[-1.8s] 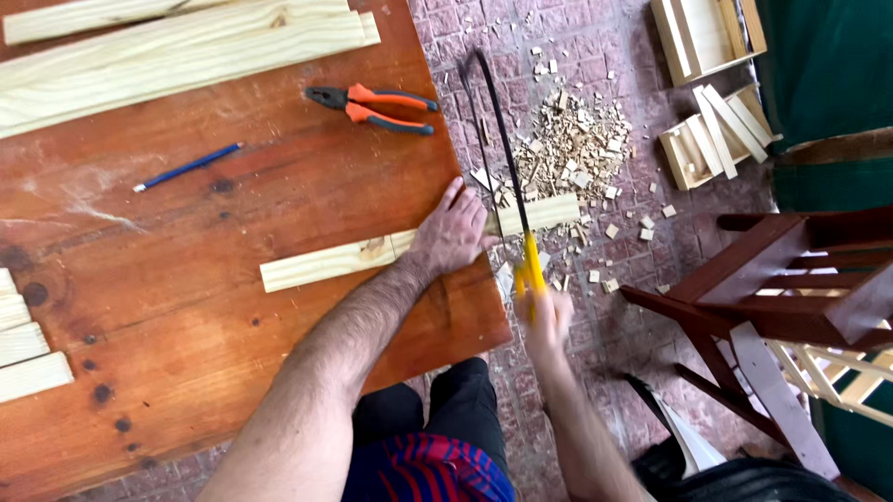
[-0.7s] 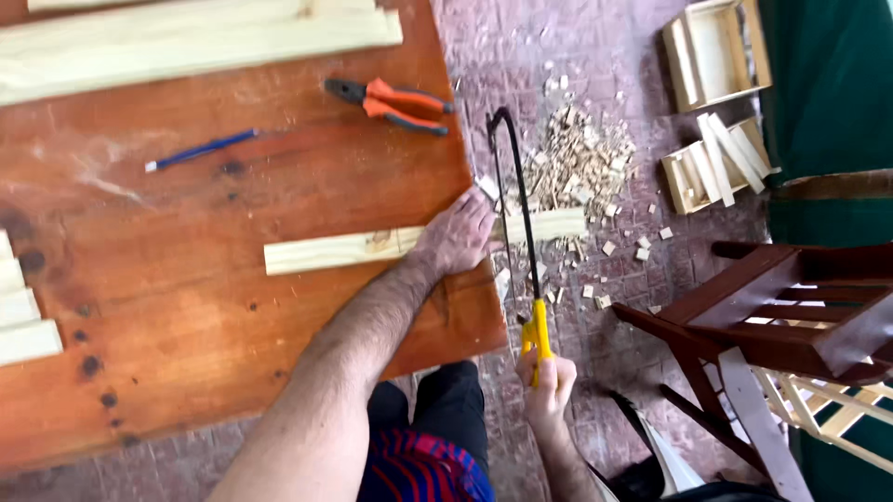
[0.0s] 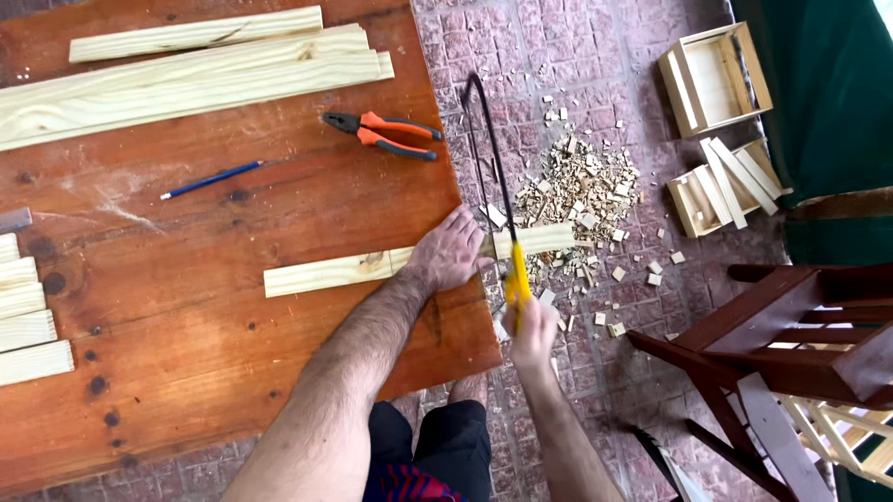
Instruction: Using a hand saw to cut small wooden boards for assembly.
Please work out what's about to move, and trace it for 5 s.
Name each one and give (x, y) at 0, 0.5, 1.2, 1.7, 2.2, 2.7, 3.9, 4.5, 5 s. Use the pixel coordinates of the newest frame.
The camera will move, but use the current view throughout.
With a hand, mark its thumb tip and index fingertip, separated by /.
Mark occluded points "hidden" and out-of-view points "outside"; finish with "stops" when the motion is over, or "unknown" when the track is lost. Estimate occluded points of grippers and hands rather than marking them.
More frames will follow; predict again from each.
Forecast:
hacksaw with yellow handle: (516, 245) (522, 273) (518, 252) (529, 298) (532, 331) (524, 292) (519, 242) (525, 327) (517, 250)
right hand: (535, 310)/(513, 336) (535, 334)/(519, 365) (522, 324)/(515, 334) (542, 358)/(524, 388) (540, 375)/(521, 394) (533, 341)/(520, 370) (530, 300)/(509, 331) (517, 371)/(520, 374) (526, 311)/(508, 341)

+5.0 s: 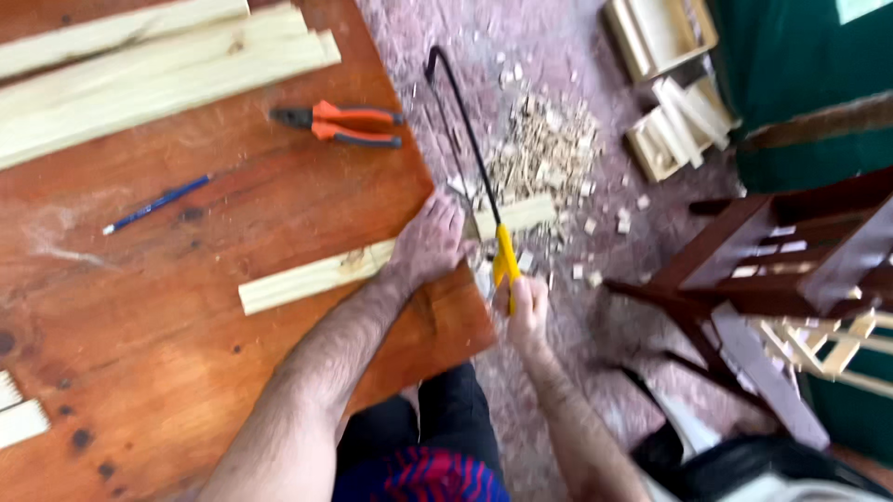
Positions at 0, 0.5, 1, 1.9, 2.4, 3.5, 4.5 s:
hacksaw with yellow handle: (501, 229) (522, 304) (505, 256) (511, 252) (522, 296) (519, 294) (502, 206)
right hand: (520, 289)/(507, 321) (538, 348)/(522, 373) (518, 303)/(518, 335) (525, 308)/(525, 343) (535, 331)/(529, 358) (533, 334)/(524, 371) (523, 255)/(512, 289)

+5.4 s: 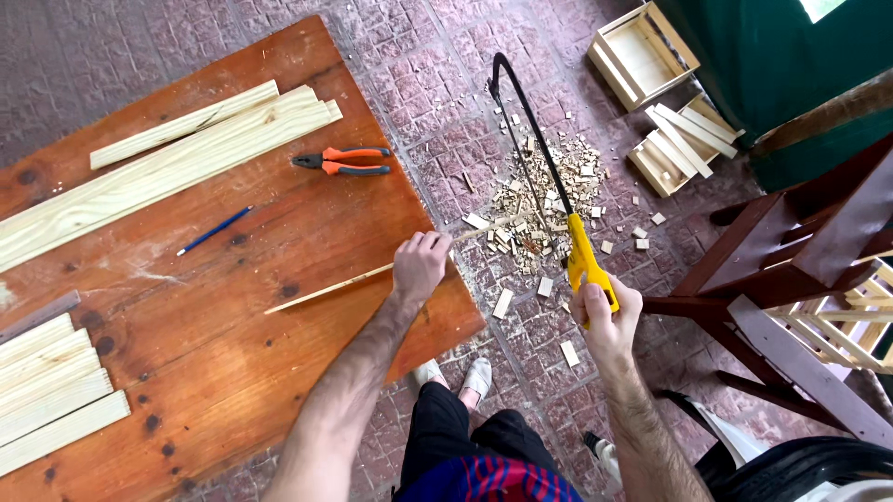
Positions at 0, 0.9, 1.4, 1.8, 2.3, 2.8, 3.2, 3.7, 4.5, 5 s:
hacksaw with yellow handle: (573, 219) (546, 241) (550, 248) (545, 246) (522, 253) (486, 260) (476, 271) (484, 274) (462, 243) (477, 270)
short pale wooden slat with a knot: (400, 265) (403, 276) stops
left hand: (447, 248)/(447, 244) (456, 249)/(446, 238) (453, 236)/(455, 238) (442, 213)/(442, 205) (454, 267)/(443, 243) (460, 265)/(448, 243) stops
right hand: (589, 283)/(579, 314) (568, 294)/(565, 325) (572, 299)/(568, 331) (565, 299)/(561, 327) (536, 304)/(532, 324) (509, 308)/(502, 334) (498, 313)/(493, 333) (501, 317)/(495, 347) (478, 291)/(478, 319) (480, 294)/(480, 324)

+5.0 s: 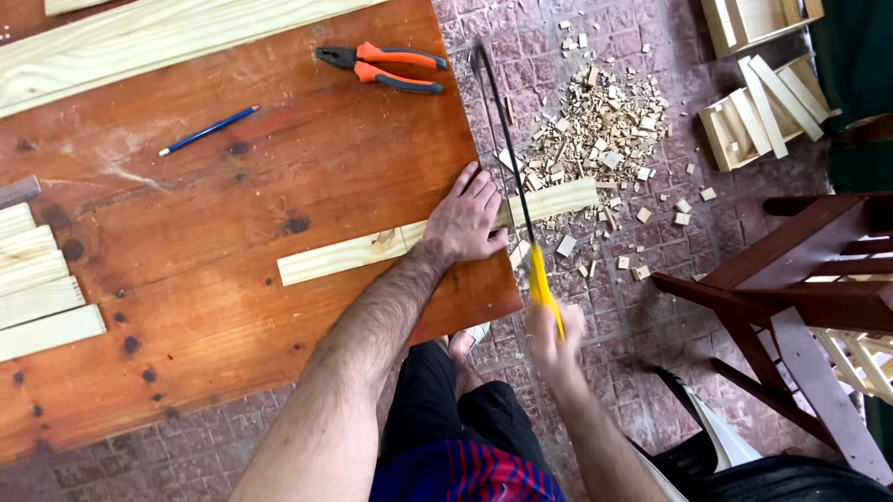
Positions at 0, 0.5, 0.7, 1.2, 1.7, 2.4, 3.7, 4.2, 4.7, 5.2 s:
hacksaw with yellow handle: (536, 248) (548, 293) (528, 213) (533, 233) (547, 268) (536, 217) (547, 206) (565, 272) (572, 234) (545, 169)
right hand: (535, 280)/(526, 314) (556, 340)/(543, 363) (537, 278)/(527, 308) (543, 296)/(532, 327) (559, 323)/(544, 351) (542, 275)/(532, 307) (562, 260)/(545, 289) (583, 330)/(571, 364) (602, 324)/(605, 296) (558, 224)/(564, 204)

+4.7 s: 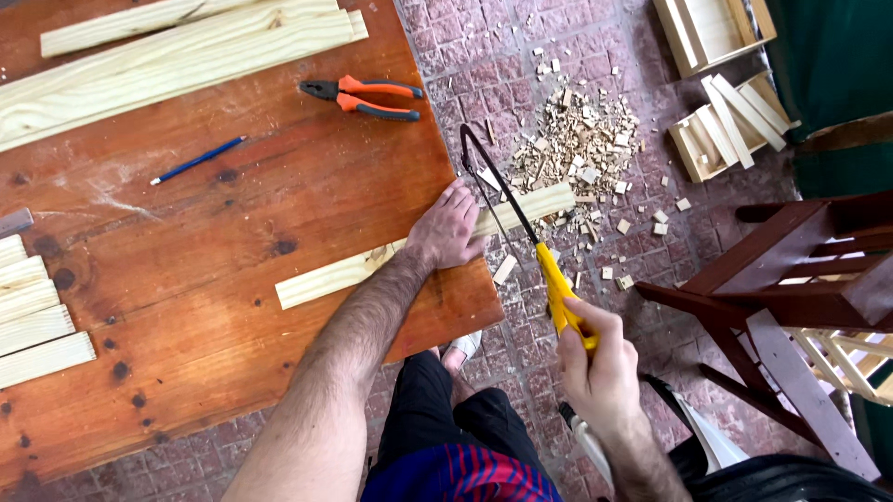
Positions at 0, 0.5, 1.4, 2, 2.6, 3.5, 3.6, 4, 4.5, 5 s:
hacksaw with yellow handle: (540, 247) (509, 189) (499, 174) (488, 170) (478, 155) (512, 230) (518, 253) (526, 244) (529, 263) (525, 225)
right hand: (572, 330)/(573, 303) (523, 238)/(528, 220) (510, 213)/(516, 197) (503, 219)/(505, 199) (495, 214)/(503, 197) (537, 299)/(540, 277) (539, 307)/(535, 310) (545, 291)/(531, 319) (544, 306)/(535, 328) (550, 292)/(528, 312)

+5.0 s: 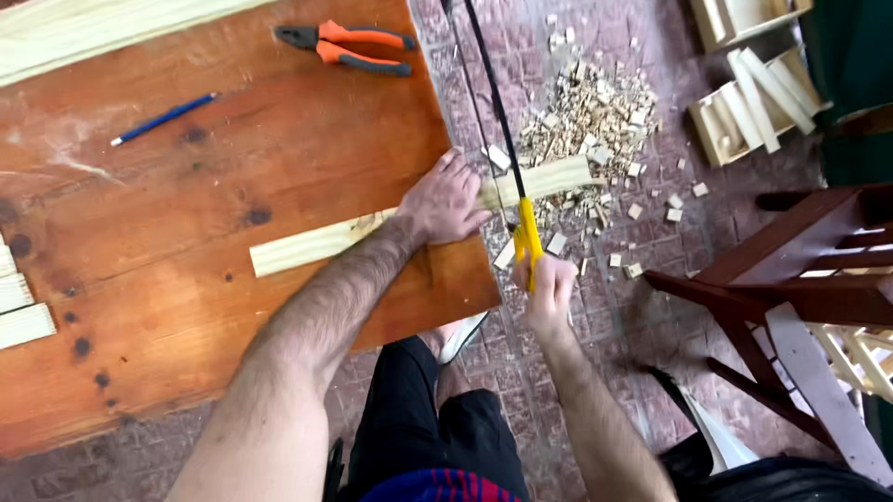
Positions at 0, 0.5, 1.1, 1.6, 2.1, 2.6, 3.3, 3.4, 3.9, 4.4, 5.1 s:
hacksaw with yellow handle: (525, 202) (525, 218) (541, 299) (537, 316) (536, 281) (530, 254) (544, 294) (537, 288) (541, 266) (541, 227) (555, 273)
left hand: (491, 227)/(472, 191) (493, 219)/(472, 187) (493, 217)/(472, 183) (491, 220)/(468, 189) (490, 219)/(470, 183) (498, 217)/(473, 184) (496, 214)/(474, 187) (494, 210)/(471, 185) (496, 216)/(474, 181) (499, 214)/(474, 182) (503, 208)/(480, 181)
right hand: (551, 279)/(526, 301) (547, 271)/(527, 301) (550, 332)/(532, 343) (548, 349)/(532, 357) (541, 324)/(524, 331) (542, 304)/(523, 314) (545, 329)/(528, 338) (540, 326)/(530, 336) (544, 313)/(530, 324) (554, 286)/(538, 303) (563, 327)/(550, 342)

